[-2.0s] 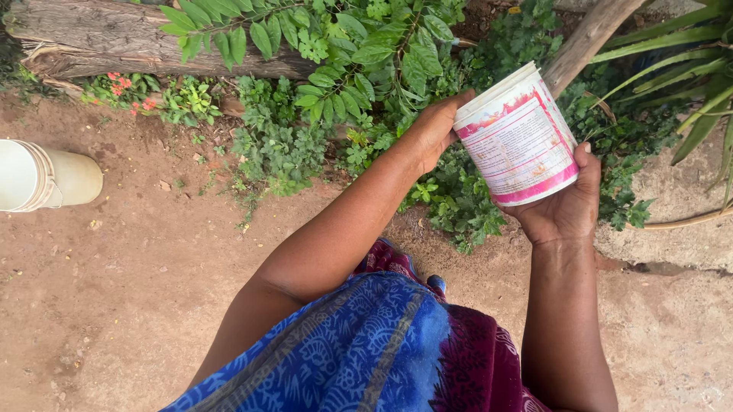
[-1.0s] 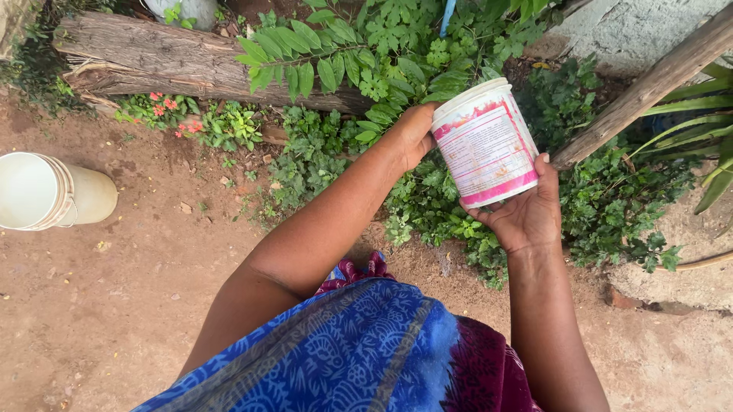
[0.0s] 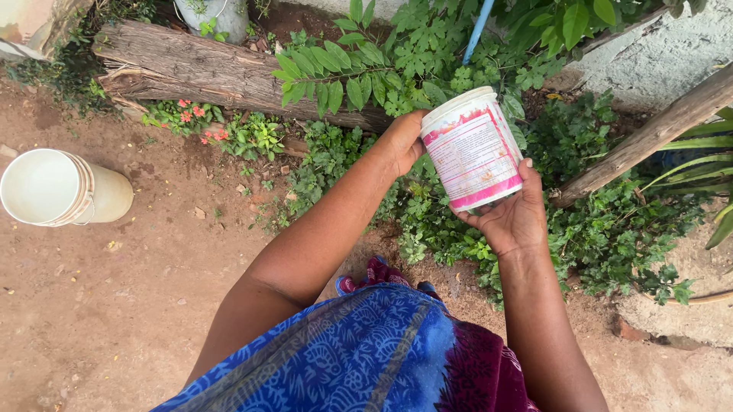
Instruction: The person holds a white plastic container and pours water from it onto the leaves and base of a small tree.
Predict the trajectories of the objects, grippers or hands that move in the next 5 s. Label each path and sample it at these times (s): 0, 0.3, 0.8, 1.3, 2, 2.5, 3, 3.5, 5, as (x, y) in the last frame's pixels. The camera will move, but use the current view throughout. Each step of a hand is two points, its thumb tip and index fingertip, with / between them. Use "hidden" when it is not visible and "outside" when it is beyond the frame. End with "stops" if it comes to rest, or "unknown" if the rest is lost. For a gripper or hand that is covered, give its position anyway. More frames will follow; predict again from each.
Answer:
white plastic container with pink label: (473, 150) (471, 140) (475, 123) (467, 125) (434, 150) (421, 164) (398, 158) (383, 141) (402, 104)
left hand: (431, 114)/(444, 118) (426, 109)/(440, 111) (425, 95)/(438, 96) (420, 98)/(434, 96) (399, 114)/(414, 122) (394, 128)/(408, 136) (370, 126)/(382, 131) (355, 109)/(367, 115) (359, 82)/(373, 81)
right hand: (530, 159)/(495, 154) (533, 144)/(498, 142) (541, 121)/(504, 121) (530, 121)/(493, 122) (480, 148)/(452, 144) (453, 166)/(434, 158) (429, 160)/(413, 157) (415, 143)/(400, 141) (446, 92)/(426, 99)

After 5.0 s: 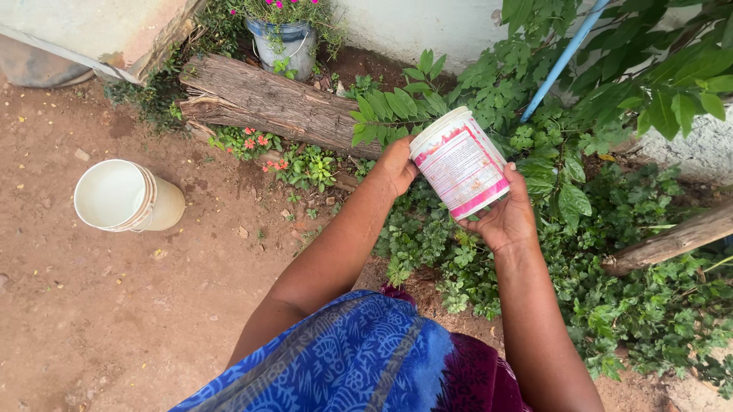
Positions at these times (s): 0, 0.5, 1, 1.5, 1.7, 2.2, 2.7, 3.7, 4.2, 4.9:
white plastic container with pink label: (460, 164) (456, 154) (463, 158) (451, 161) (432, 162) (400, 159) (392, 155) (368, 161) (352, 151) (361, 156)
left hand: (417, 137)/(430, 138) (410, 137)/(421, 133) (416, 141)/(426, 138) (408, 142)/(418, 138) (393, 142)/(404, 138) (366, 135)/(376, 137) (361, 131)/(372, 130) (336, 140)/(347, 138) (322, 131)/(332, 129) (331, 138)/(340, 135)
right hand: (512, 163)/(486, 164) (509, 145)/(483, 148) (518, 147)/(492, 151) (501, 153)/(477, 156) (478, 155)/(458, 159) (437, 152)/(421, 155) (427, 148)/(412, 151) (399, 155)/(390, 162) (383, 143)/(379, 153) (389, 149)/(397, 159)

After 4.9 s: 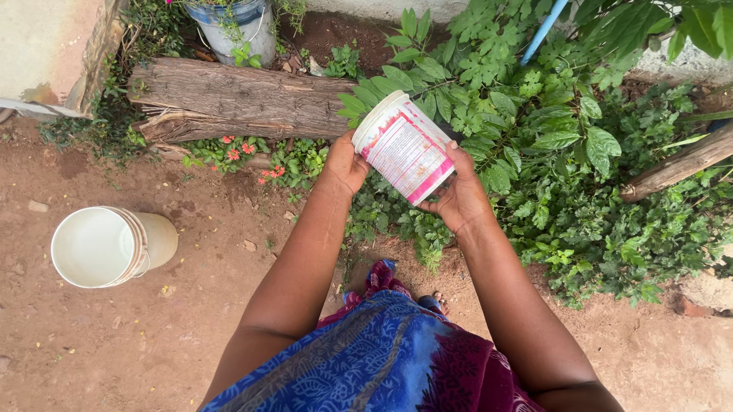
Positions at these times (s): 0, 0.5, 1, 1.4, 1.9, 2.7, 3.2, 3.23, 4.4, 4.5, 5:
white plastic container with pink label: (404, 149) (420, 145) (490, 118) (530, 120) (585, 117) (644, 96) (669, 84) (671, 84) (695, 94) (705, 93) outside
left hand: (358, 132)/(368, 127) (373, 121)/(384, 118) (437, 93)/(448, 89) (478, 89)/(485, 86) (510, 69)/(519, 60) (586, 41)/(592, 40) (618, 39)/(611, 35) (622, 38)/(615, 33) (650, 55)/(639, 53) (656, 55)/(645, 47) (685, 35)/(681, 43)
right hand: (453, 145)/(448, 147) (478, 143)/(456, 145) (566, 114)/(535, 116) (614, 111)/(567, 114) (650, 100)/(598, 107) outside/(681, 89) outside/(727, 85) outside/(729, 85) outside outside outside

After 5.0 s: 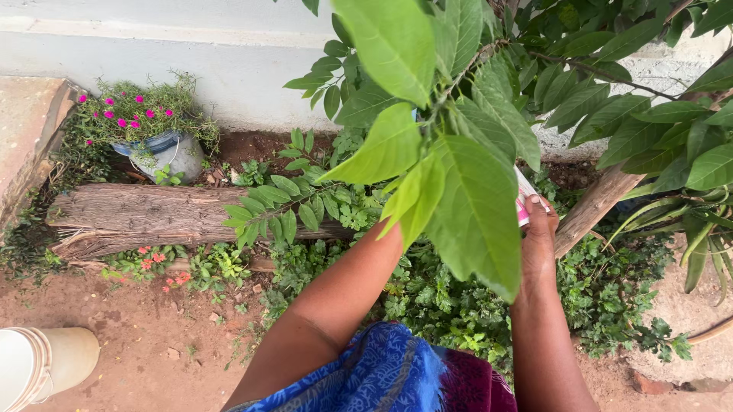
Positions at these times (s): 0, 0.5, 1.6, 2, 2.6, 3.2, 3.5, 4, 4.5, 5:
white plastic container with pink label: (518, 200) (470, 217) (476, 140) (607, 56) outside outside outside outside outside outside
left hand: (452, 151)/(465, 152) (453, 158)/(467, 162) (410, 106)/(419, 107) outside/(526, 17) unknown
right hand: (530, 200)/(538, 200) (528, 210)/(510, 201) (534, 173)/(554, 130) (702, 118)/(712, 53) outside outside outside outside outside outside

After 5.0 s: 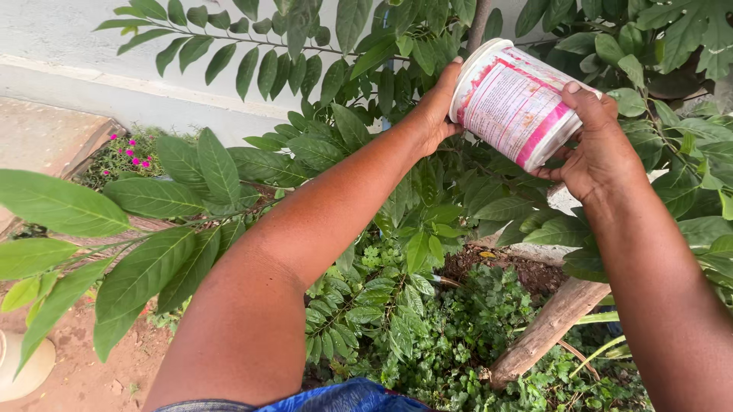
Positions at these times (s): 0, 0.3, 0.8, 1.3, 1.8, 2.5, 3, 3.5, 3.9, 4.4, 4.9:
white plastic container with pink label: (519, 105) (507, 93) (482, 93) (466, 116) (456, 153) (453, 203) (423, 231) (417, 248) (424, 259) (406, 278) (398, 315)
leafy tree branch: (218, 217) (218, 217) (218, 217) (218, 217) (301, 219) (359, 272) (353, 285) (354, 290) (360, 302) (358, 317) (356, 352)
left hand: (457, 60)/(479, 80) (443, 49)/(467, 71) (421, 49)/(446, 70) (405, 81)/(429, 98) (399, 148)/(406, 157) (354, 278)/(345, 252) (344, 288)/(335, 274) (345, 289)/(345, 282) (345, 304)/(343, 293) (345, 316)/(344, 300) (351, 335)/(355, 329)
right hand: (570, 89)/(581, 87) (557, 75)/(568, 73) (531, 71)/(539, 70) (507, 97)/(511, 94) (504, 144)/(507, 135) (499, 197)/(500, 186) (469, 229)/(463, 216) (460, 249)/(467, 231) (461, 264)/(475, 243) (451, 280)/(457, 254) (448, 322)/(449, 290)

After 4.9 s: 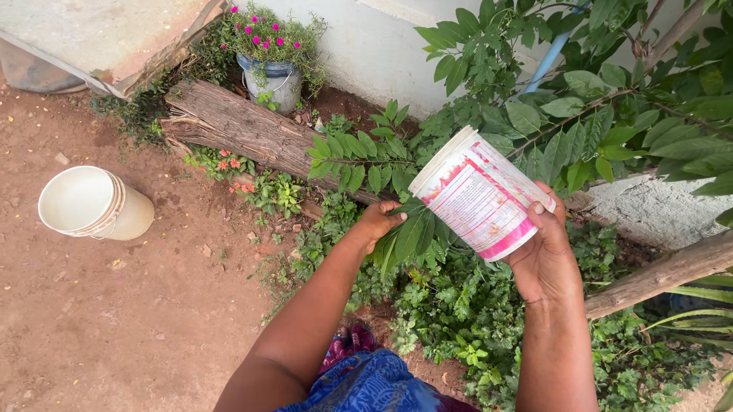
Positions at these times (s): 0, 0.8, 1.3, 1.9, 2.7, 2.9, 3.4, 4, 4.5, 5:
white plastic container with pink label: (480, 195) (451, 222) (430, 233) (425, 229) (479, 187) (488, 179) (518, 159) (564, 141) (589, 127) (608, 116)
leafy tree branch: (421, 223) (413, 235) (405, 241) (402, 236) (423, 198) (427, 195) (439, 189) (466, 183) (468, 180) (474, 174)
left hand: (406, 216)/(410, 212) (411, 222)/(414, 208) (404, 230)/(409, 218) (395, 221)/(403, 214) (403, 200)/(404, 206) (402, 203)/(402, 206) (407, 203)/(404, 204) (426, 210)/(436, 193) (434, 187)/(435, 191) (455, 194)/(447, 196)
right hand: (538, 207)/(540, 183) (497, 240)/(516, 220) (464, 251)/(494, 237) (456, 244)/(486, 233) (515, 202)/(543, 197) (527, 192)/(552, 186) (561, 166)/(580, 160) (611, 143)/(631, 135) (637, 129)/(656, 123) (656, 116)/(680, 111)

